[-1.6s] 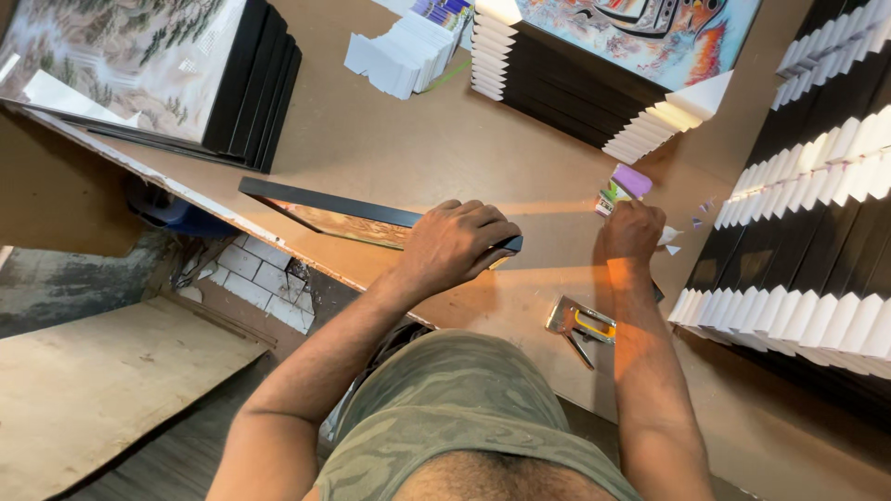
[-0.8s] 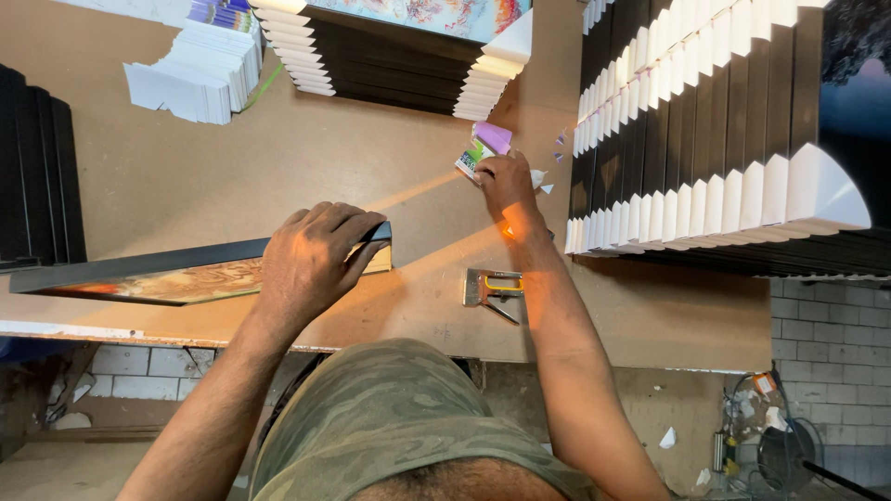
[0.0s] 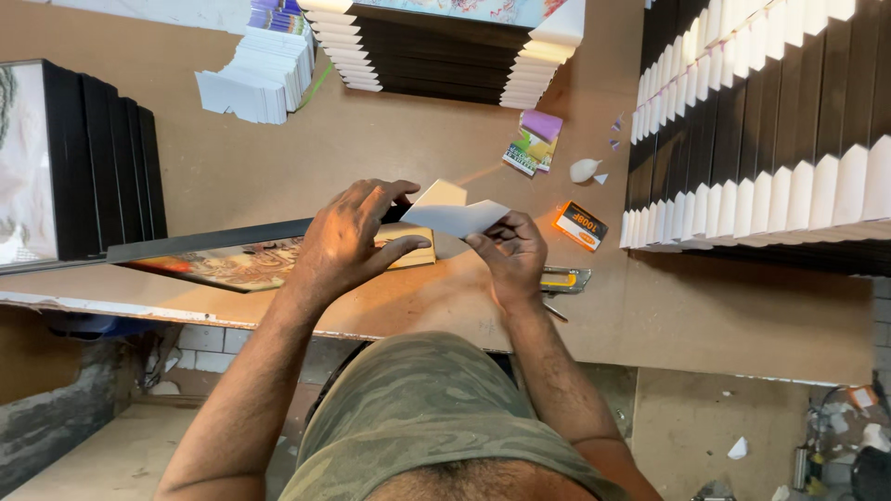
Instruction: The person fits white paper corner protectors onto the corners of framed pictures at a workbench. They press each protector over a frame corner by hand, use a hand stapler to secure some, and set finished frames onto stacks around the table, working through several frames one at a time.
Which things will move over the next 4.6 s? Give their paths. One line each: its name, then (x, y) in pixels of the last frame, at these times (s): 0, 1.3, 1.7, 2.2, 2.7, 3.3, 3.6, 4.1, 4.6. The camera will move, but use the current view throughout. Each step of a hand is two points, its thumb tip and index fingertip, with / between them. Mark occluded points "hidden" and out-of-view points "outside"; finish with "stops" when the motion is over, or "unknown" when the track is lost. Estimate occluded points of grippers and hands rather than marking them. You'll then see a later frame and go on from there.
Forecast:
black-framed picture with white back: (262, 256) (285, 271) (272, 281) (315, 261) (299, 264) (304, 263) (305, 259) (283, 276) (193, 288)
metal staple gun with yellow trim: (560, 283) (560, 283) (560, 283) (536, 288) (474, 287) (474, 283) (496, 279) (508, 267) (508, 267)
white paper corner protector: (452, 212) (419, 242) (413, 241) (438, 269) (426, 271) (426, 271) (429, 270) (450, 223) (360, 257)
white paper corner protector: (532, 143) (532, 143) (532, 143) (532, 143) (532, 143) (532, 143) (532, 143) (533, 135) (513, 108)
left hand: (422, 242)/(407, 187) (420, 255)/(409, 234) (409, 254)/(409, 230) (445, 285)/(438, 276) (433, 286)/(423, 270) (429, 290)/(424, 270) (333, 340)/(308, 328) (236, 362)/(234, 356) (207, 284)/(158, 237)
right hand: (474, 235)/(489, 218) (416, 215)/(411, 239) (454, 242)/(470, 237) (528, 314)/(546, 296) (449, 298)/(480, 298) (436, 294)/(471, 296) (475, 241)/(501, 238) (506, 162)/(521, 147) (515, 121)/(522, 114)

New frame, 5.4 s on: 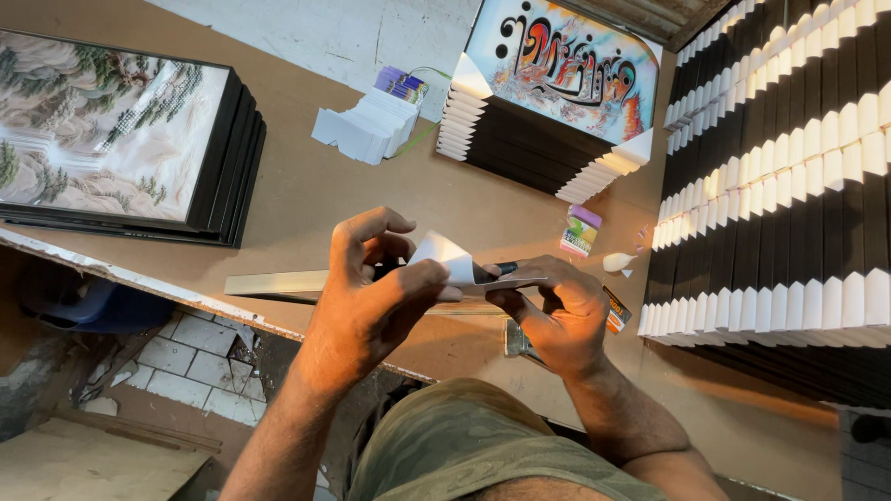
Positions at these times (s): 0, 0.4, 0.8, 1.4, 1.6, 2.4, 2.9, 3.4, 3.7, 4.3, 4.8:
black-framed picture with white back: (323, 289) (345, 312) (414, 314) (413, 288) (397, 282) (391, 284) (398, 284) (510, 361) (492, 339) (451, 337) (443, 341)
metal staple gun with yellow trim: (519, 341) (519, 341) (519, 341) (531, 352) (541, 360) (513, 343) (560, 343) stops
white paper corner protector: hidden hidden hidden (444, 195) (426, 193) (421, 194) (425, 194) hidden hidden hidden hidden
white paper corner protector: (457, 267) (468, 310) (481, 323) (495, 331) (486, 327) (487, 330) (484, 333) (593, 322) (604, 312) hidden hidden
white paper corner protector: (579, 231) (579, 231) (579, 231) (579, 231) (579, 231) (579, 231) (577, 232) (571, 229) (586, 214) (561, 271) (560, 315)
left hand: (446, 292)/(435, 272) (468, 334)/(473, 317) (504, 338)/(521, 310) (512, 346)/(507, 335) (502, 340)/(495, 330) (496, 342)/(485, 329) (378, 390)/(382, 381) (476, 379)/(475, 353) (504, 327)/(509, 289) (566, 300)/(544, 261) (569, 340)/(570, 318)
right hand: (495, 296)/(503, 278) (497, 322)/(500, 302) (507, 290)/(512, 308) (545, 372)/(553, 354) (542, 367)/(556, 364) (503, 352)/(528, 351) (565, 254)/(584, 237) (565, 246)/(569, 236) (608, 215)/(611, 215) (597, 291)/(609, 273) (593, 319)/(590, 309)

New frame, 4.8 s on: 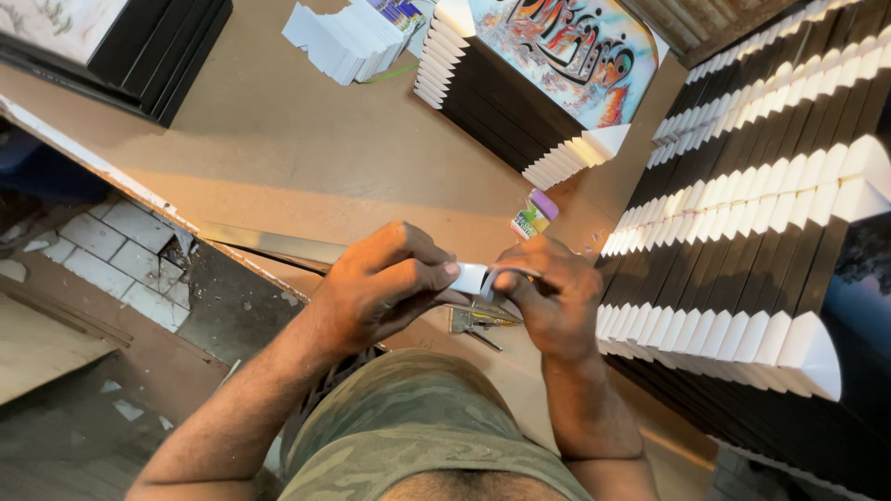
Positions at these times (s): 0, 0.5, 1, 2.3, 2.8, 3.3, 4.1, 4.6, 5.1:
black-framed picture with white back: (309, 256) (304, 230) (315, 216) (323, 217) (310, 195) (325, 200) (218, 184) (236, 205) (312, 179)
metal staple gun with yellow trim: (482, 320) (482, 320) (463, 321) (426, 303) (434, 304) (434, 304) (434, 304) (450, 304) (464, 304)
white paper corner protector: hidden hidden (205, 142) (208, 145) (111, 135) outside (63, 113) (137, 133) (182, 159)
white paper corner protector: hidden hidden (392, 153) (392, 154) (338, 146) hidden hidden hidden (318, 115)
white paper corner protector: (473, 280) (461, 239) (410, 274) (412, 277) (442, 222) hidden hidden hidden (433, 156)
white paper corner protector: (535, 214) (535, 214) (535, 214) (535, 214) (528, 212) (522, 141) (359, 185) (387, 260) (404, 231)
left hand: (453, 294)/(454, 268) (457, 259)/(465, 224) (409, 288)/(404, 277) (297, 299)/(291, 268) (191, 268)/(197, 244) (277, 177)/(256, 98) (307, 211)/(318, 172) (352, 265)/(377, 213) (378, 243)/(393, 214)
right hand: (488, 282)/(493, 273) (527, 257)/(531, 265) (460, 344)/(478, 327) (452, 291)/(474, 291) (515, 230)/(523, 224) (539, 178)/(539, 176) (403, 229)/(408, 209) (383, 225)/(404, 253) (456, 310)/(480, 289)

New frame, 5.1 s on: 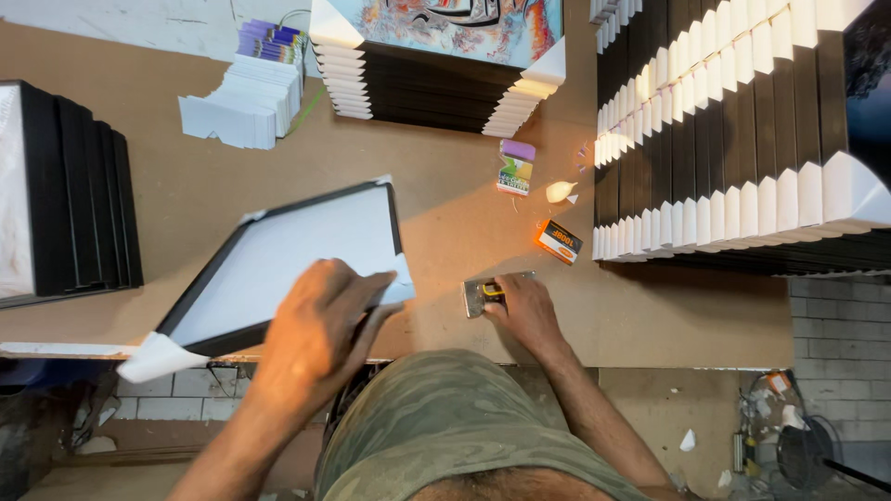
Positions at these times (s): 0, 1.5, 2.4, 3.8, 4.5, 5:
black-framed picture with white back: (285, 271) (325, 265) stops
metal staple gun with yellow trim: (487, 294) (486, 296) (427, 288) (510, 340) (496, 344) (500, 344)
white paper corner protector: (156, 359) (301, 356) stops
white paper corner protector: (253, 217) (209, 197) hidden hidden hidden hidden
white paper corner protector: (383, 181) (337, 142) (337, 142) (337, 142) (337, 142) hidden
white paper corner protector: (397, 283) (430, 281) stops
orange and black staple box: (558, 242) (558, 242) (558, 242) (535, 278) (545, 291) (547, 289)
left hand: (379, 315)/(378, 281) (380, 339)/(369, 309) (422, 249)/(423, 245) (484, 291)/(474, 281) (491, 344)/(472, 330) (495, 343)/(476, 330)
right hand: (483, 303)/(495, 272) (479, 304)/(498, 299) (460, 326)/(466, 307) (563, 298)/(569, 277) (558, 314)/(570, 280) (552, 316)/(567, 284)

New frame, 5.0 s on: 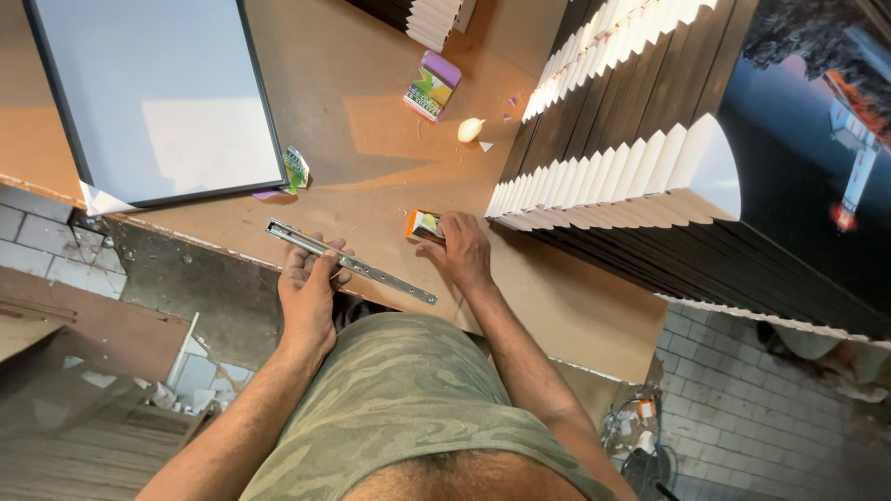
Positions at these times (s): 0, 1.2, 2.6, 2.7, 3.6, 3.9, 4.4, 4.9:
metal staple gun with yellow trim: (341, 259) (325, 276) (402, 294) (404, 288) (375, 239) (354, 206) (346, 197) (316, 182)
left hand: (330, 253)/(320, 237) (313, 267)/(304, 251) (408, 279)/(420, 271) (395, 271)/(409, 262) (362, 259)/(368, 243) (283, 211)/(266, 179) (278, 190)/(272, 182) (276, 185)/(272, 179)
right hand: (412, 251)/(438, 222) (412, 238)/(415, 222) (364, 246)/(373, 197) (371, 238)/(392, 182) (391, 191)/(364, 219) (349, 211)/(374, 213) (334, 205)/(363, 211) (303, 190)/(328, 198)

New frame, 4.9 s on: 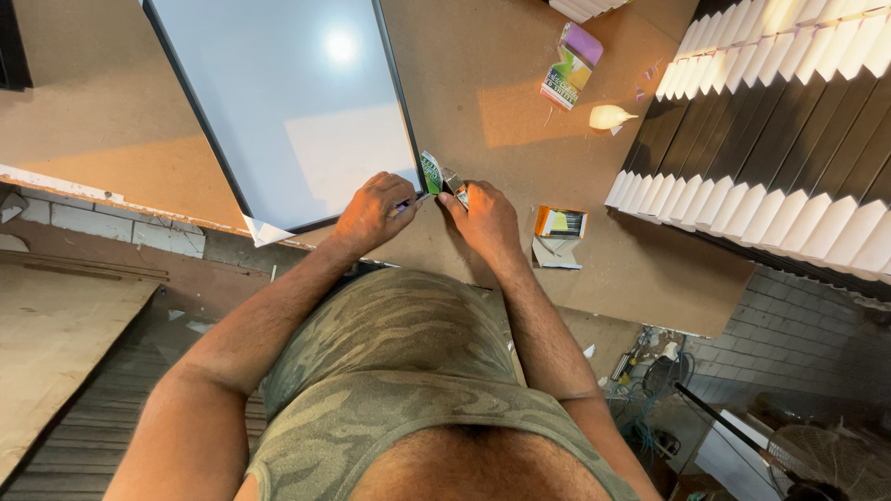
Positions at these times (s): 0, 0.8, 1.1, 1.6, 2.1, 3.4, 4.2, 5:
black-framed picture with white back: (285, 97) (285, 97) (285, 99) (286, 98) (283, 93) (283, 100) (316, 64) outside
metal staple gun with yellow trim: (455, 189) (475, 177) (472, 180) (467, 183) (480, 203) (441, 207) (491, 210) (532, 202)
left hand: (424, 202)/(419, 196) (428, 207)/(417, 178) (415, 214)/(408, 194) (416, 202)/(409, 193) (422, 196)/(419, 153) (427, 204)/(431, 179) (252, 198)/(235, 176) outside
right hand: (442, 198)/(462, 201) (466, 189)/(460, 168) (441, 197)/(454, 185) (428, 185)/(438, 183) (422, 204)/(424, 181) (423, 211)/(451, 219) (487, 186)/(502, 164) outside

